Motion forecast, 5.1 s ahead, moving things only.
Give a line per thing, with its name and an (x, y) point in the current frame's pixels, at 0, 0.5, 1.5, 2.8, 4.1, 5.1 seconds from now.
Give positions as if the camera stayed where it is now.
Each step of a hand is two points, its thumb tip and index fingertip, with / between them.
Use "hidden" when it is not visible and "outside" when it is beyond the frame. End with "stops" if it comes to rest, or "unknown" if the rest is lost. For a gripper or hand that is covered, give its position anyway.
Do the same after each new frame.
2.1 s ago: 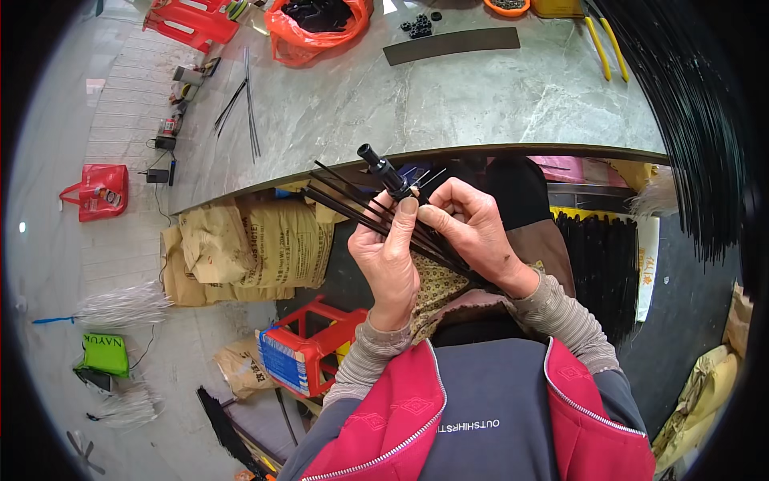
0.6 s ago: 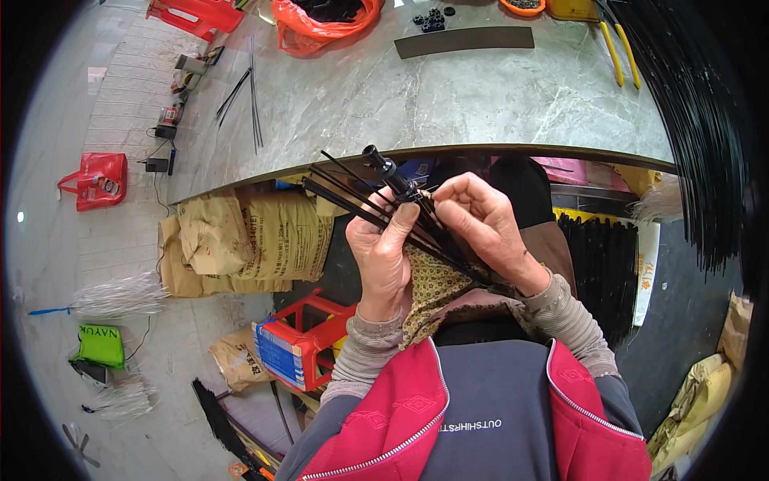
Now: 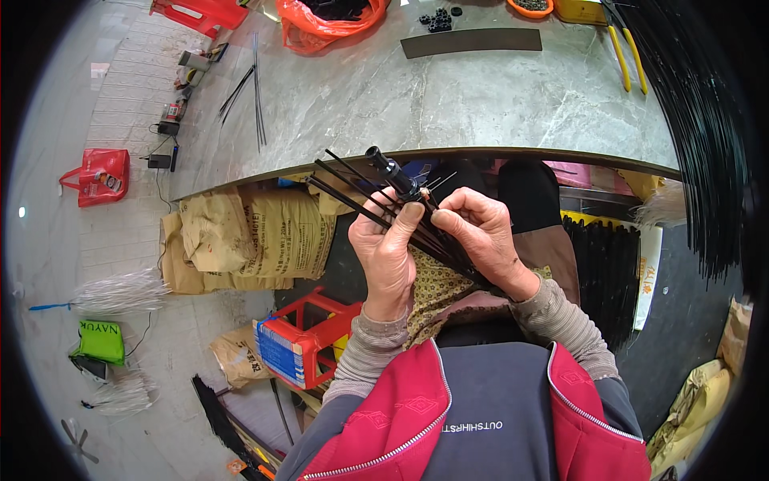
black umbrella rib assembly: (404, 209) (409, 206) (410, 203) (416, 216) stops
left hand: (419, 203)/(405, 186) (423, 202)/(419, 187) (423, 197)/(421, 177) (439, 212)/(436, 195) (441, 209)/(438, 190) (435, 206)/(431, 188)
right hand: (435, 215)/(439, 218) (437, 209)/(451, 209) (439, 215)/(446, 214) (466, 194)/(461, 188) (468, 204)/(467, 201) (462, 215)/(470, 204)

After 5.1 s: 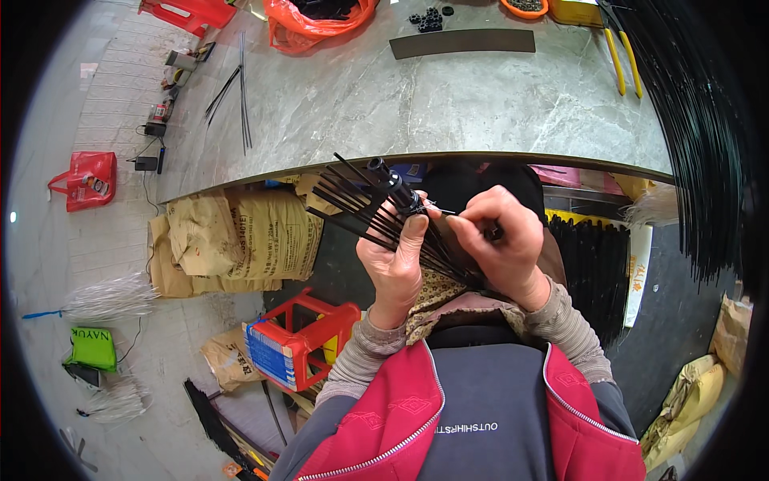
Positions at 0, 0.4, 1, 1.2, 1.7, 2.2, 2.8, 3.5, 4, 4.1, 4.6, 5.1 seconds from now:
black umbrella rib assembly: (405, 219) (404, 220) (421, 212) (401, 229) (411, 214) (416, 208) (413, 217) (414, 214) (414, 212) (414, 212) (416, 211) (416, 206)
yellow-handled end-cutting pliers: (618, 46) (618, 46) (618, 46) (618, 46) (620, 35) (598, 106) (495, 225) (490, 220) (487, 222) (485, 222) (485, 220) (494, 213)
left hand: (423, 214)/(418, 196) (423, 216)/(419, 197) (438, 218)/(436, 200) (425, 221)/(423, 211) (435, 213)/(430, 195) (436, 209)/(435, 193) (436, 220)/(437, 201) (438, 216)/(435, 195) (436, 213)/(433, 194) (437, 213)/(437, 193) (437, 212)/(436, 192) (437, 206)/(435, 187)
right hand: (450, 223)/(459, 212) (445, 225)/(450, 220) (466, 194)/(468, 205) (459, 200)/(459, 205) (604, 57)/(635, 44) (593, 123)/(582, 124) (504, 249)/(493, 221) (497, 249)/(498, 226) (493, 247)/(495, 221) (493, 248)/(490, 219) (496, 246)/(484, 209) (499, 242)/(509, 201)

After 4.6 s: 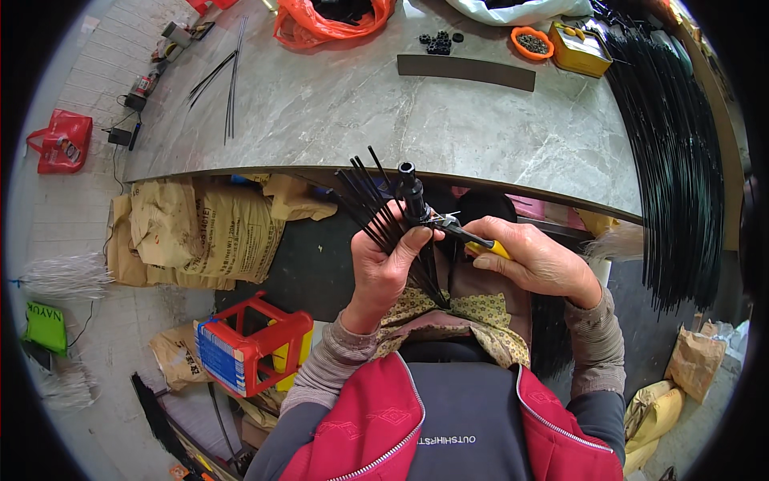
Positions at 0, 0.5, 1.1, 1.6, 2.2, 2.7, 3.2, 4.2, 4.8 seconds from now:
black umbrella rib assembly: (405, 226) (405, 221) (404, 223) (410, 230) (409, 223) (428, 231) (441, 230) stops
yellow-handled end-cutting pliers: (476, 242) (483, 237) (496, 232) (488, 244) (497, 233) (504, 265) (520, 263) (518, 269) (513, 263)
left hand: (427, 230)/(427, 210) (426, 224)/(426, 206) (427, 227)/(424, 205) (432, 234)/(423, 212) (430, 228)/(419, 208) (449, 239)/(442, 218) (464, 237)/(457, 218) stops
right hand: (477, 268)/(468, 231) (479, 264)/(493, 226) (505, 240)/(495, 204) (489, 280)/(495, 236) (503, 255)/(502, 208) (492, 305)/(503, 281) (511, 301)/(526, 280) (512, 289)/(496, 247) (506, 290)/(497, 271)

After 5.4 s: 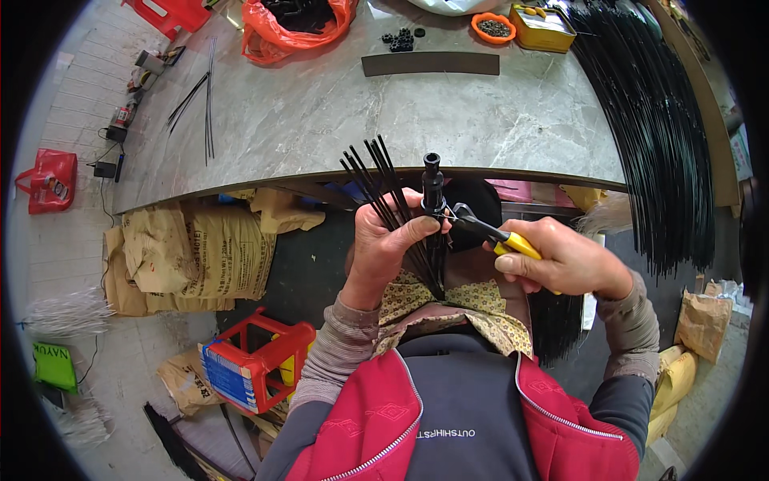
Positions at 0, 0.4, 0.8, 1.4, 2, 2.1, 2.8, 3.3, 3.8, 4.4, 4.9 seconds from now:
black umbrella rib assembly: (418, 216) (421, 220) (398, 212) (375, 213) (374, 213) (374, 213) (373, 210) (366, 214) (367, 217) (363, 222) (369, 215)
yellow-handled end-cutting pliers: (501, 238) (508, 234) (475, 232) (443, 236) (442, 237) (442, 237) (431, 241) (422, 241) (424, 248) (416, 258) (425, 245)
left hand: (438, 222)/(435, 209) (442, 224)/(437, 212) (416, 214)/(412, 199) (389, 209)/(387, 199) (391, 211)/(388, 198) (391, 211)/(388, 199) (389, 209)/(381, 197) (378, 211)/(369, 199) (381, 216)/(370, 199) (381, 223)/(372, 206) (387, 216)/(377, 201)
right hand: (499, 264)/(498, 257) (505, 260)/(520, 259) (471, 255)/(484, 251) (438, 253)/(432, 242) (437, 254)/(432, 244) (436, 253)/(431, 244) (425, 252)/(427, 250) (416, 256)/(414, 248) (416, 263)/(414, 255) (413, 273)/(412, 260) (417, 266)/(419, 249)

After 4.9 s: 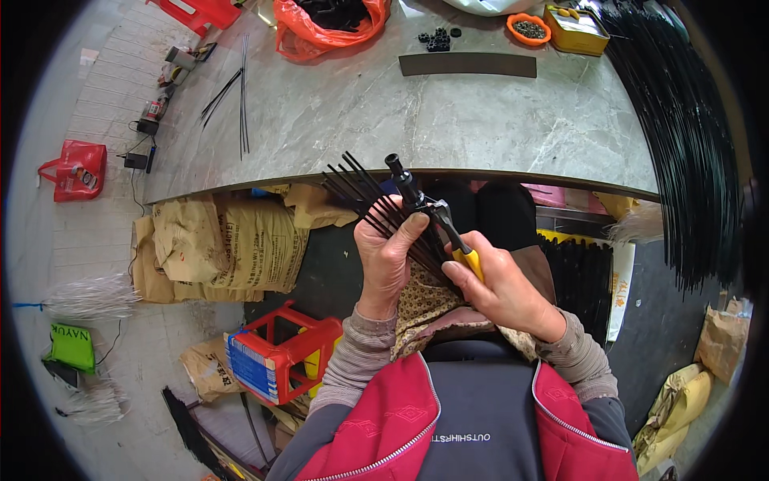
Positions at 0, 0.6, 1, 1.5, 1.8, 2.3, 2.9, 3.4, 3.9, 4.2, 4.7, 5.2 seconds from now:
black umbrella rib assembly: (406, 215) (414, 236) (407, 233) (409, 226) (410, 227) (405, 230) (408, 235) (398, 237) (388, 235) (399, 225) (456, 243) (465, 258)
yellow-handled end-cutting pliers: (460, 248) (477, 209) (466, 209) (466, 201) (465, 198) (463, 199) (467, 200) (483, 215) (465, 240) (477, 242) (555, 256) (548, 273)
left hand: (424, 217)/(414, 202) (425, 241)/(417, 210) (415, 236)/(412, 214) (416, 224)/(407, 208) (414, 226)/(405, 207) (417, 229)/(410, 209) (425, 238)/(419, 212) (416, 236)/(407, 215) (409, 233)/(402, 213) (422, 225)/(415, 206) (482, 251)/(473, 223) (489, 268)/(480, 240)
right hand: (451, 269)/(454, 251) (441, 243)/(452, 204) (433, 242)/(443, 208) (430, 233)/(442, 201) (434, 231)/(443, 198) (430, 234)/(439, 203) (432, 238)/(440, 205) (439, 245)/(453, 201) (430, 268)/(437, 229) (440, 263)/(451, 230) (542, 281)/(528, 246) (539, 297)/(538, 263)

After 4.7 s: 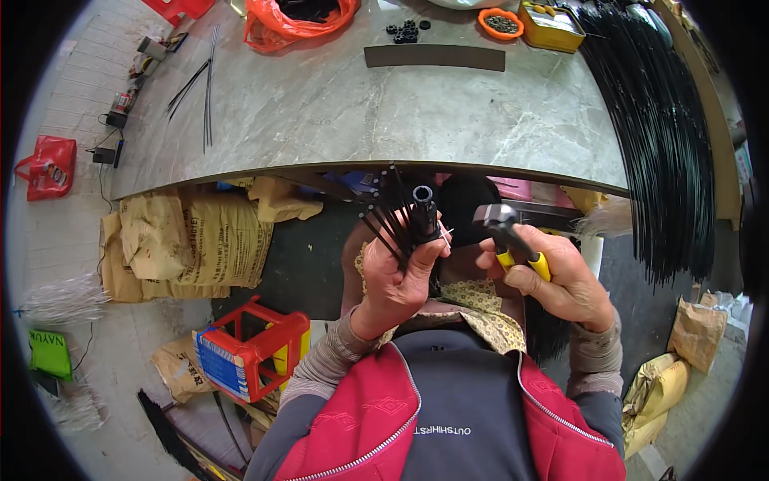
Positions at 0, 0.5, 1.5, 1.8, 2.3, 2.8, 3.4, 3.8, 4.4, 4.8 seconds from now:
black umbrella rib assembly: (415, 237) (424, 252) (420, 245) (421, 245) (407, 234) (405, 241) (391, 239) (405, 244) (416, 245) (414, 236)
yellow-handled end-cutting pliers: (518, 250) (511, 268) (503, 270) (503, 265) (491, 241) (501, 241) (482, 245) (484, 269) (493, 278) (495, 262)
left hand: (442, 245)/(433, 217) (449, 262)/(440, 233) (439, 253)/(430, 226) (437, 252)/(429, 225) (427, 240)/(421, 216) (430, 254)/(421, 225) (417, 252)/(405, 217) (430, 267)/(427, 233) (442, 267)/(437, 232) (444, 253)/(440, 223)
right hand: (504, 276)/(490, 240) (503, 291)/(500, 257) (498, 294)/(488, 257) (497, 293)/(495, 256) (517, 248)/(500, 224) (517, 246)/(506, 210) (500, 263)/(503, 225) (483, 309)/(498, 286) (500, 306)/(503, 274) (495, 287)/(497, 248)

